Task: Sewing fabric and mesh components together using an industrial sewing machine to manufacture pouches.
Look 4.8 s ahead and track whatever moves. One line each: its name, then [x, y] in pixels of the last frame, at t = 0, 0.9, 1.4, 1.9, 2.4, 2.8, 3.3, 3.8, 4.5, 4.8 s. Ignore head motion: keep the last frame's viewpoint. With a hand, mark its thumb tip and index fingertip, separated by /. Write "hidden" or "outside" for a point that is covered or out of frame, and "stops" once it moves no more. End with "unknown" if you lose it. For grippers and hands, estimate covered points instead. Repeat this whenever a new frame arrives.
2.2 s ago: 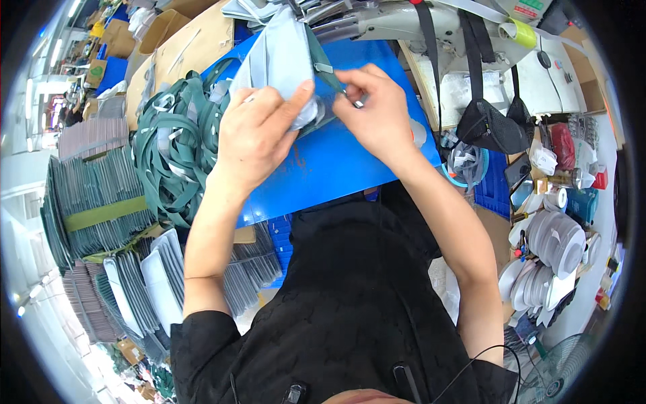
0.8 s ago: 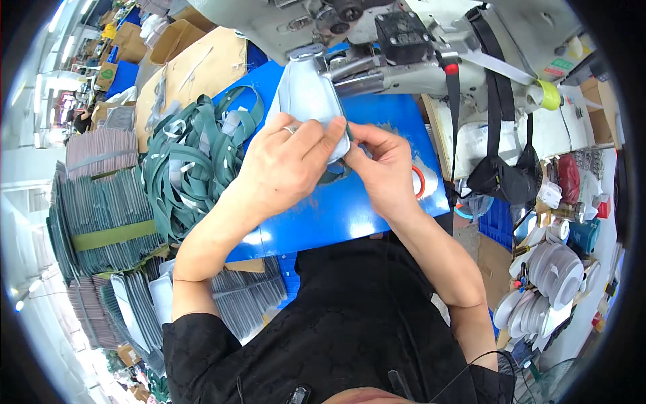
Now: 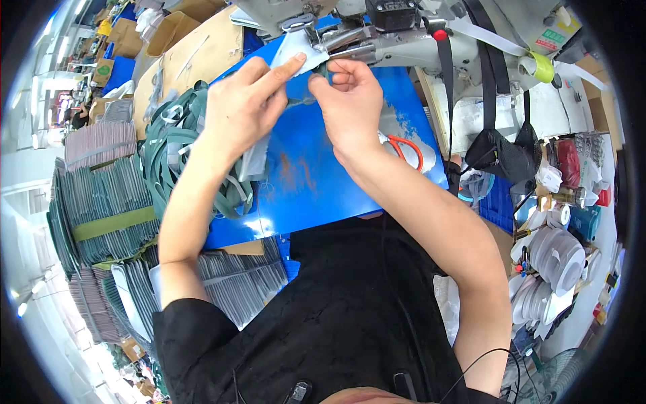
green pouch with grey mesh-pocket lining: [293, 61] [287, 151] [343, 145] [316, 156] [306, 123] [283, 130] [279, 127] [272, 109] [272, 61] [247, 96]
left hand: [278, 88]/[304, 56] [292, 84]/[306, 55] [321, 69]/[306, 67] [309, 109]/[324, 74] [250, 125]/[232, 108] [225, 138]/[223, 112] [220, 131]/[218, 110] [213, 106]/[212, 86] [220, 76]/[234, 67] [217, 127]/[217, 115]
right hand: [315, 73]/[328, 66] [321, 68]/[322, 68] [333, 72]/[327, 68] [335, 100]/[325, 86] [331, 63]/[316, 72] [430, 36]/[399, 44] [344, 123]/[330, 112] [334, 86]/[317, 82] unknown

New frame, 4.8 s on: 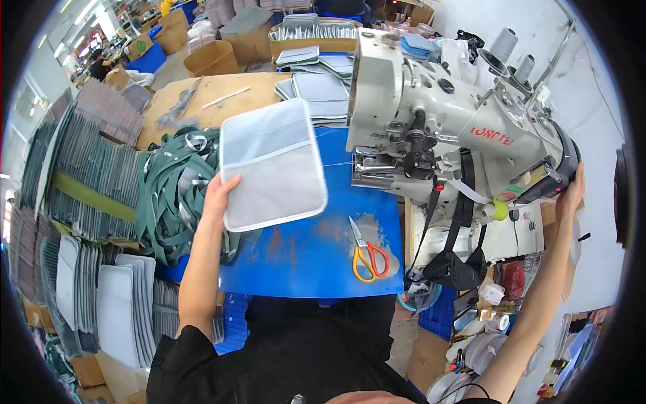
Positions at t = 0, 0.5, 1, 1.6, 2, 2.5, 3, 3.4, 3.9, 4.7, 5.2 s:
green pouch with grey mesh-pocket lining: [273, 165] [257, 192] [250, 194] [252, 204] [310, 274] [297, 275] [299, 275] [272, 243] [295, 252] [302, 250] [317, 268]
plain grey fabric panel: [117, 313] [117, 313] [117, 313] [117, 313] [117, 313] [117, 313] [115, 318] [238, 311] [296, 318] [293, 279] [309, 296]
scissors with red and yellow handles: [365, 250] [364, 248] [336, 230] [339, 239] [370, 246] [356, 245] stops
left hand: [239, 177]/[241, 166] [219, 205]/[224, 196] [207, 200]/[216, 192] [213, 209]/[215, 197] [301, 300]/[299, 272] [309, 273]/[299, 242] [137, 314]/[122, 301] [254, 350]/[265, 338] [267, 260]/[260, 271] [265, 252]/[266, 245] [278, 271]/[274, 268]
right hand: [579, 166]/[572, 158] [378, 271]/[385, 243] [323, 249]/[338, 224] [330, 251]/[338, 228] [380, 265]/[388, 242] [319, 234]/[327, 234] [324, 230]/[331, 229] [305, 243]/[294, 243] [329, 274]/[322, 270] [338, 266]/[341, 259] [357, 284]/[373, 278]

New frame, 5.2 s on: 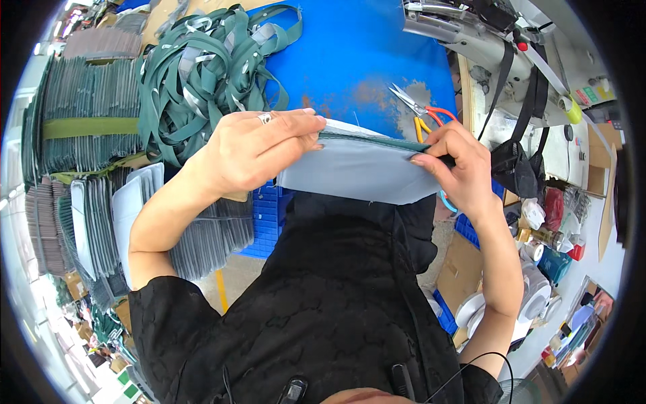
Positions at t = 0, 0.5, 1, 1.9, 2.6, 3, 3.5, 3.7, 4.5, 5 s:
green pouch with grey mesh-pocket lining: [363, 134] [362, 131] [353, 127] hidden hidden hidden [393, 50] [402, 63] [380, 30] [344, 38]
plain grey fabric panel: [358, 170] [354, 164] [344, 163] [357, 54] [356, 46] [353, 35] outside [411, 4] outside outside
left hand: [308, 142]/[302, 136] [308, 136]/[299, 132] [300, 133]/[291, 131] outside outside outside [375, 40]/[378, 28] [387, 54]/[393, 45] [387, 60]/[392, 49] [363, 15]/[366, 12]
right hand: [414, 163]/[434, 157] [411, 160]/[438, 154] [408, 156]/[433, 150] [398, 62]/[393, 71] [414, 36]/[403, 44] [408, 20]/[393, 26] [398, 54]/[411, 43] [401, 59]/[403, 56] [403, 12]/[398, 17] [405, 19]/[402, 26]

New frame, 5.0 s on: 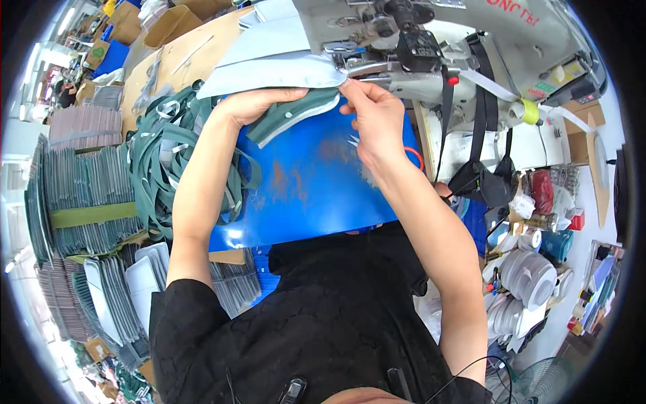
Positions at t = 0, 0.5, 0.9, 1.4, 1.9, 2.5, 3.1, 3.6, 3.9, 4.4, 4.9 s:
green pouch with grey mesh-pocket lining: [291, 114] [334, 113] [287, 112] [304, 135] [310, 136] [340, 153] [342, 134] [354, 138] [339, 113] [310, 113] [317, 145]
plain grey fabric panel: [273, 63] [294, 68] [281, 57] [314, 67] [307, 71] [274, 82] [314, 85] [293, 101] [293, 71] [290, 92] [313, 74]
left hand: [302, 86]/[307, 77] [348, 124]/[339, 111] [349, 140]/[354, 134] [264, 93]/[306, 62] [268, 84]/[313, 72] [309, 125]/[337, 87] [325, 156]/[334, 124] [337, 147]/[341, 137] [324, 110]/[336, 98] [304, 140]/[315, 107] [319, 138]/[331, 100]
right hand: [339, 81]/[340, 85] [363, 80]/[362, 80] [359, 88]/[359, 89] [334, 101]/[330, 90] [334, 97]/[331, 87] [340, 111]/[337, 93] [351, 144]/[352, 116] [347, 138]/[339, 130] [336, 99]/[330, 94] [327, 82]/[331, 84] [331, 100]/[331, 90]

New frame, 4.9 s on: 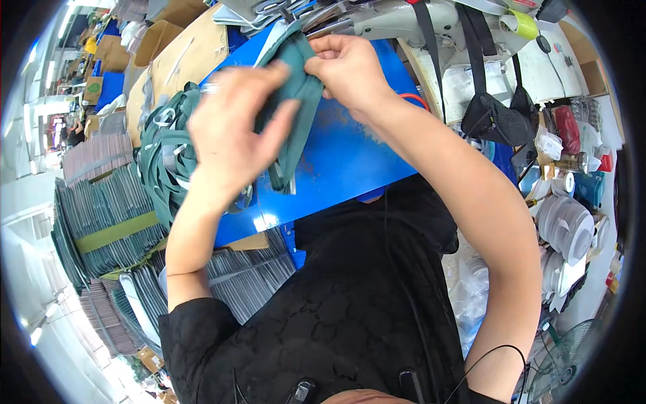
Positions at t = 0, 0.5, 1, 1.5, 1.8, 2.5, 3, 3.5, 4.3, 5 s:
green pouch with grey mesh-pocket lining: [295, 111] [266, 121] [277, 137] [344, 151] [336, 83] [340, 92] [300, 80] [262, 95] [286, 67] [334, 115]
plain grey fabric panel: [271, 42] [265, 44] [224, 39] [251, 107] [298, 108] [269, 94] [231, 49] [243, 48] [189, 52] [249, 80]
left hand: [290, 102]/[286, 61] [217, 70]/[275, 45] [252, 78]/[279, 42] [314, 81]/[305, 58] [339, 95]/[307, 64] [326, 141]/[334, 122] [287, 73]/[298, 58] [221, 90]/[263, 49] [236, 80]/[264, 46] [312, 82]/[293, 42]
right hand: [302, 62]/[302, 53] [309, 68]/[299, 55] [303, 53]/[302, 48] [315, 61]/[309, 49] [360, 132]/[348, 101] [341, 118]/[331, 105] [304, 59]/[296, 54] [288, 56]/[298, 45] [299, 52]/[302, 49] [341, 96]/[335, 78]

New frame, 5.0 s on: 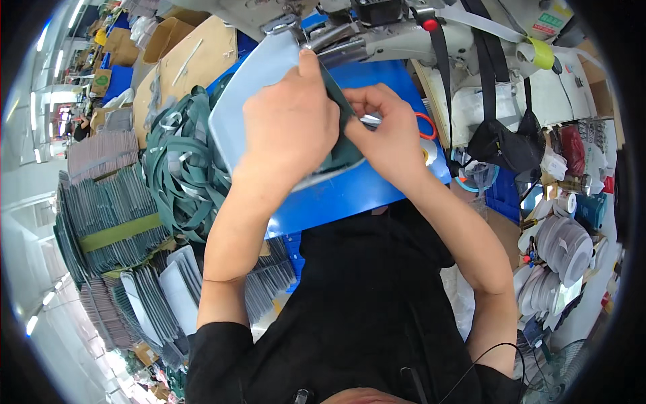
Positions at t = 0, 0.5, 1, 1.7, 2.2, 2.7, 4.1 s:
green pouch with grey mesh-pocket lining: [341, 136] [340, 147] [308, 93] [281, 110] [280, 93] [257, 184] hidden
plain grey fabric panel: [257, 96] [256, 109] [232, 74] [241, 62] [192, 65] [199, 117] [255, 159]
left hand: [322, 101]/[304, 59] [321, 132]/[333, 114] [293, 85]/[304, 63] [252, 96]/[297, 68] [261, 74]/[293, 55] [286, 90]/[289, 62] [170, 149]/[162, 122]
right hand: [350, 117]/[345, 98] [339, 118]/[331, 107] [310, 66]/[309, 66] [317, 89]/[316, 71] [307, 70]/[314, 67] [311, 69]/[317, 68] [319, 95]/[302, 83]

